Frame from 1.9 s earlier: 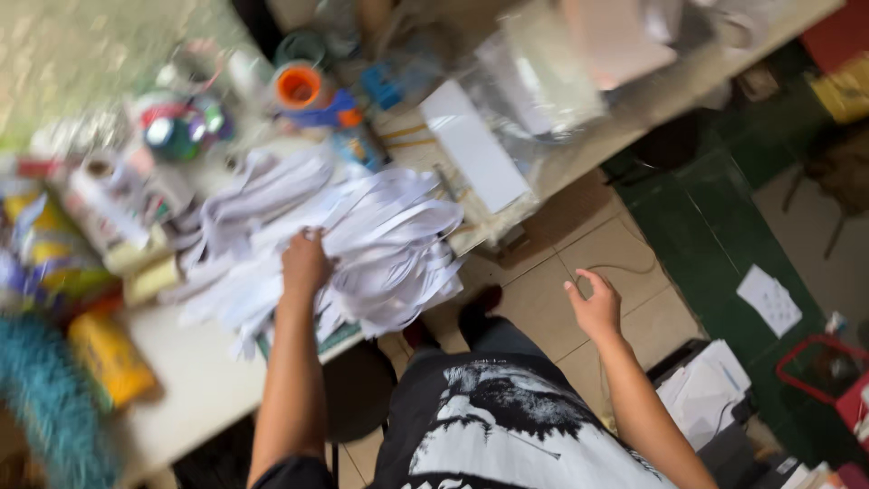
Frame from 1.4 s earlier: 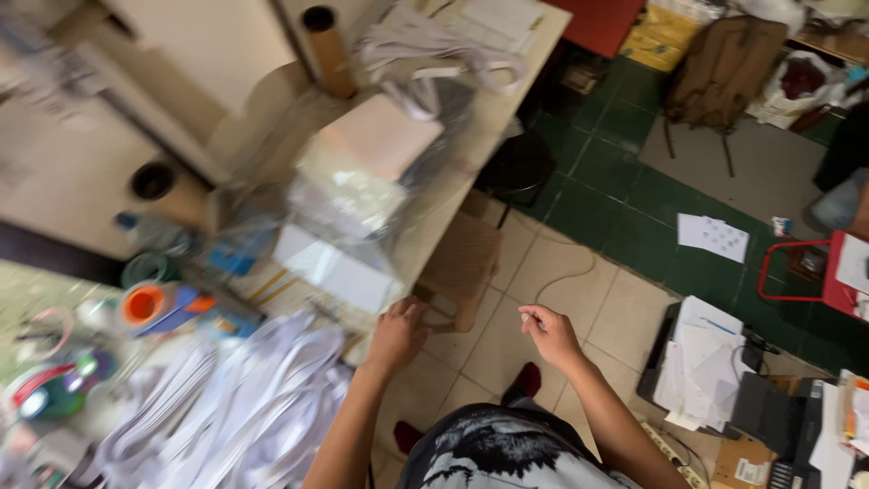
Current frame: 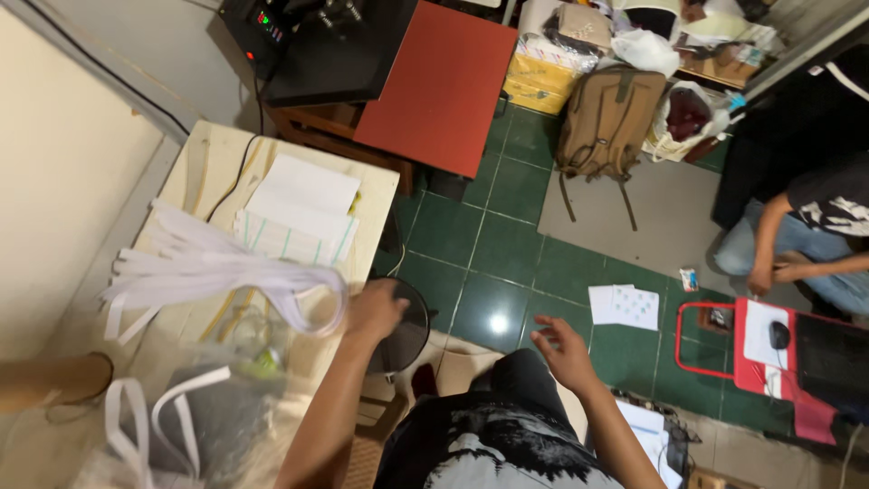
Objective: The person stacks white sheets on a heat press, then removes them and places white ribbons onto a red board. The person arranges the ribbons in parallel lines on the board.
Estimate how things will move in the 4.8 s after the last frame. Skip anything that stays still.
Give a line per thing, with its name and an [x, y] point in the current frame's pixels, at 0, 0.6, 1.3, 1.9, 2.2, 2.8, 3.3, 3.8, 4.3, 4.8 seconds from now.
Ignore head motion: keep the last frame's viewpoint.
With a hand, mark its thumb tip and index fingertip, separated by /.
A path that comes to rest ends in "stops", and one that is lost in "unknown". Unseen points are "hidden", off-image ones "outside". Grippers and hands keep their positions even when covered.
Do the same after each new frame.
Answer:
white ribbon: hidden hidden hidden hidden hidden hidden hidden hidden [402, 3] [502, 23]
left hand: [399, 304]/[382, 292] [324, 313]/[312, 309] [341, 286]/[308, 303] [340, 290]/[308, 292] [318, 237]/[300, 238] [319, 289]/[324, 294] [337, 261]/[332, 270] [284, 289]/[286, 288] [392, 40]/[384, 35] [428, 58]/[425, 61]
right hand: [533, 335]/[537, 319] [544, 199]/[540, 190] [480, 135]/[473, 132] [450, 119]/[439, 117] [445, 108]/[434, 107] [455, 114]/[448, 112] [445, 139]/[435, 136] [414, 134]/[400, 133] outside/[354, 33] outside

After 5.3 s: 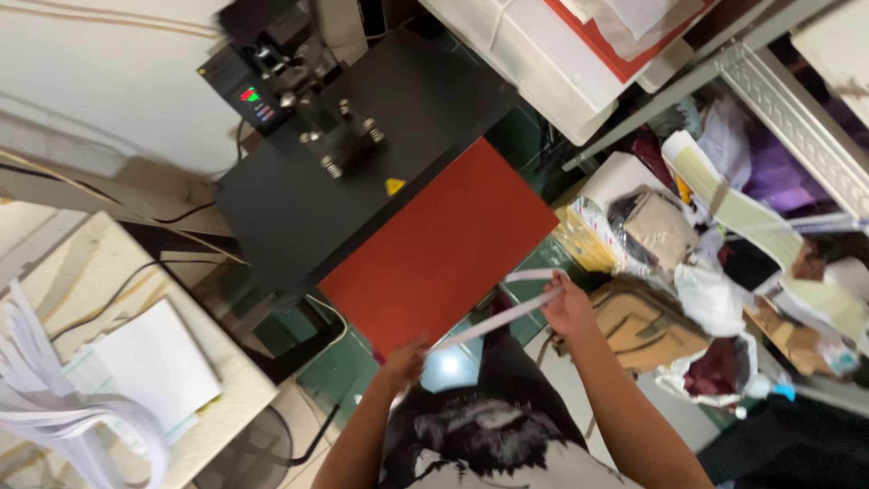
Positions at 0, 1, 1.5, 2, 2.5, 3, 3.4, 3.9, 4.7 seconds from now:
white ribbon: [500, 319] [529, 306] [543, 328] [514, 297] [449, 218] hidden hidden hidden hidden
left hand: [435, 342]/[437, 351] [500, 323]/[487, 322] [520, 339]/[513, 339] [468, 349]/[462, 345] [419, 269]/[417, 270] [348, 283]/[344, 280] [340, 296]/[331, 287] [339, 302]/[334, 298] [342, 299]/[338, 298]
right hand: [557, 264]/[549, 265] [577, 294]/[573, 297] [576, 290]/[580, 290] [608, 200]/[609, 196] [431, 222]/[426, 227] [485, 157]/[487, 152] [516, 147]/[511, 149] [512, 144]/[508, 149] [518, 148]/[511, 147]

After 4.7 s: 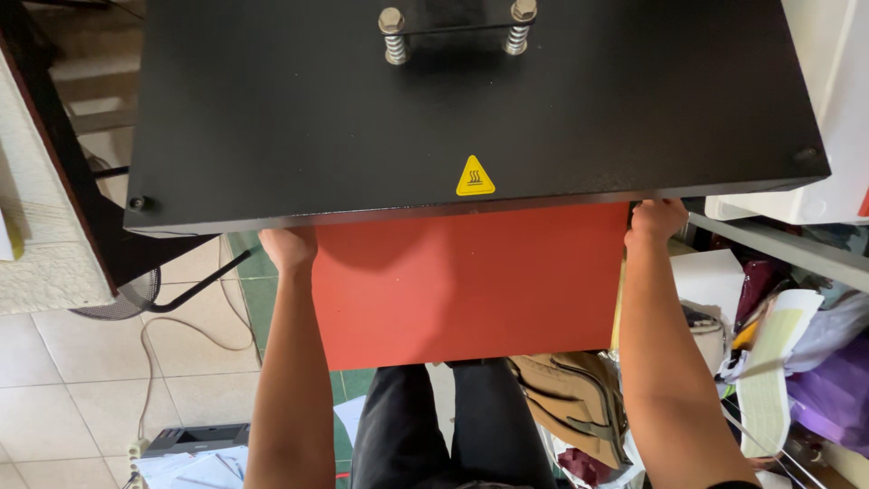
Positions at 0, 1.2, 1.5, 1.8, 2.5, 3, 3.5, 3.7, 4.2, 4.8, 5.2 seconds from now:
left hand: [299, 198]/[297, 190] [301, 203]/[300, 204] [325, 227]/[320, 189] [319, 257]/[315, 238] [80, 297]/[81, 280] outside outside outside outside outside outside
right hand: [657, 179]/[651, 170] [603, 185]/[608, 168] [605, 178]/[621, 160] [558, 227]/[577, 195] [352, 310]/[357, 272] [243, 356]/[260, 315] [261, 342]/[279, 305] [266, 347]/[286, 310] [269, 353]/[291, 313] [283, 360]/[306, 322] [212, 401]/[238, 353]

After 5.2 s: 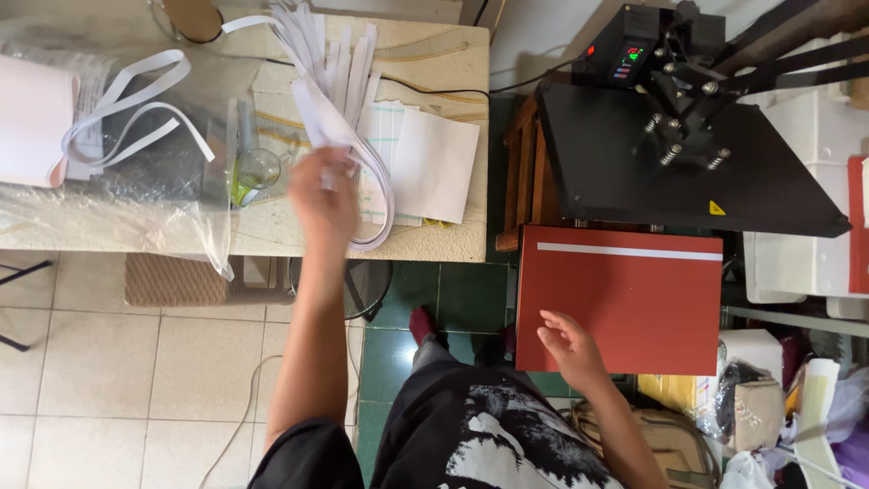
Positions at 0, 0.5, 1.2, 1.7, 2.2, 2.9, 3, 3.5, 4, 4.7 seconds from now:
white ribbon: hidden [667, 339] [656, 301] [631, 275] [619, 272] hidden hidden hidden [633, 265] [632, 259]
left hand: [348, 162]/[351, 156] [562, 321]/[568, 320] [527, 281]/[517, 285] [522, 255]/[517, 255] [515, 261]/[505, 265] [501, 271]/[498, 279] [502, 271]/[498, 278] [504, 269]/[499, 279] [514, 264]/[510, 268] [433, 276]/[431, 269]
right hand: [541, 330]/[540, 311] [792, 356]/[756, 333] [797, 307]/[782, 311] [731, 279]/[734, 279] [722, 271]/[726, 276] [719, 275]/[720, 278] [719, 276]/[720, 278] [720, 279]/[721, 277] [707, 276]/[720, 281] [581, 326]/[579, 312]

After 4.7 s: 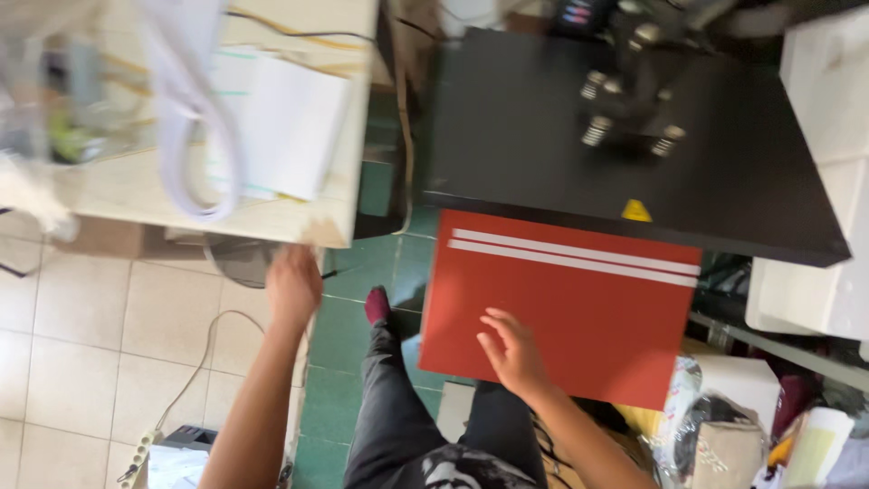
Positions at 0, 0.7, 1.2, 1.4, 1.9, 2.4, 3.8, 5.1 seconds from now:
white ribbon: hidden hidden hidden hidden hidden [317, 244] [568, 289] [565, 288]
left hand: [313, 259]/[314, 250] [246, 199]/[239, 181] [241, 189]/[257, 182] [243, 191]/[254, 188] [182, 130]/[179, 136] [153, 380]/[169, 368] [445, 260]/[440, 258] [435, 268]/[428, 269]
right hand: [482, 336]/[487, 319] [375, 341]/[387, 319] [434, 350]/[451, 333] [412, 334]/[429, 315] [378, 312]/[393, 291] [305, 361]/[294, 317] [702, 304]/[707, 306] [695, 303]/[699, 304]

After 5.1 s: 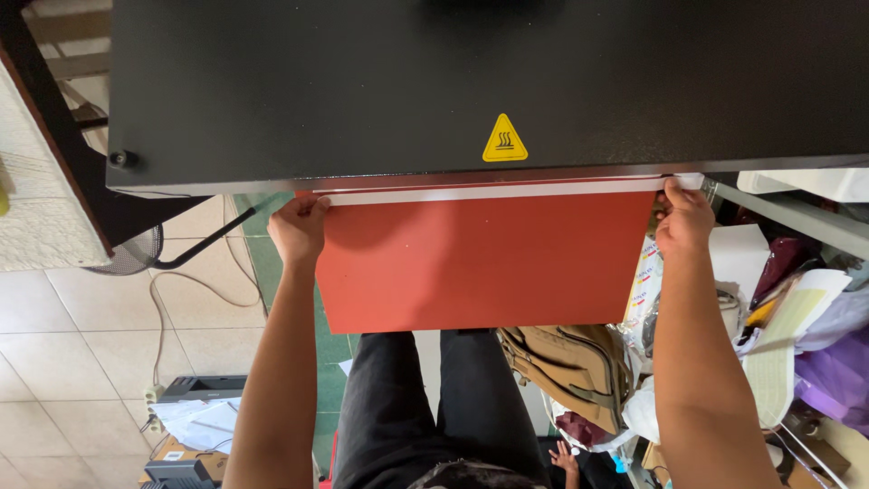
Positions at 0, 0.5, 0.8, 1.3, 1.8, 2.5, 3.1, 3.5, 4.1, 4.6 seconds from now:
white ribbon: hidden hidden hidden hidden hidden outside outside [547, 319] [512, 213] [498, 204]
left hand: [323, 200]/[317, 201] [326, 196]/[320, 201] [332, 212]/[321, 198] [107, 264]/[113, 251] outside outside [15, 437]/[56, 405] [282, 287]/[288, 278] [326, 204]/[321, 204] [324, 207]/[317, 205]
right hand: [670, 175]/[676, 176] [689, 181]/[682, 186] [607, 202]/[616, 205] [357, 278]/[350, 264] [169, 272]/[186, 258] outside outside [824, 350]/[833, 343] [709, 204]/[716, 208] [697, 183]/[703, 188]

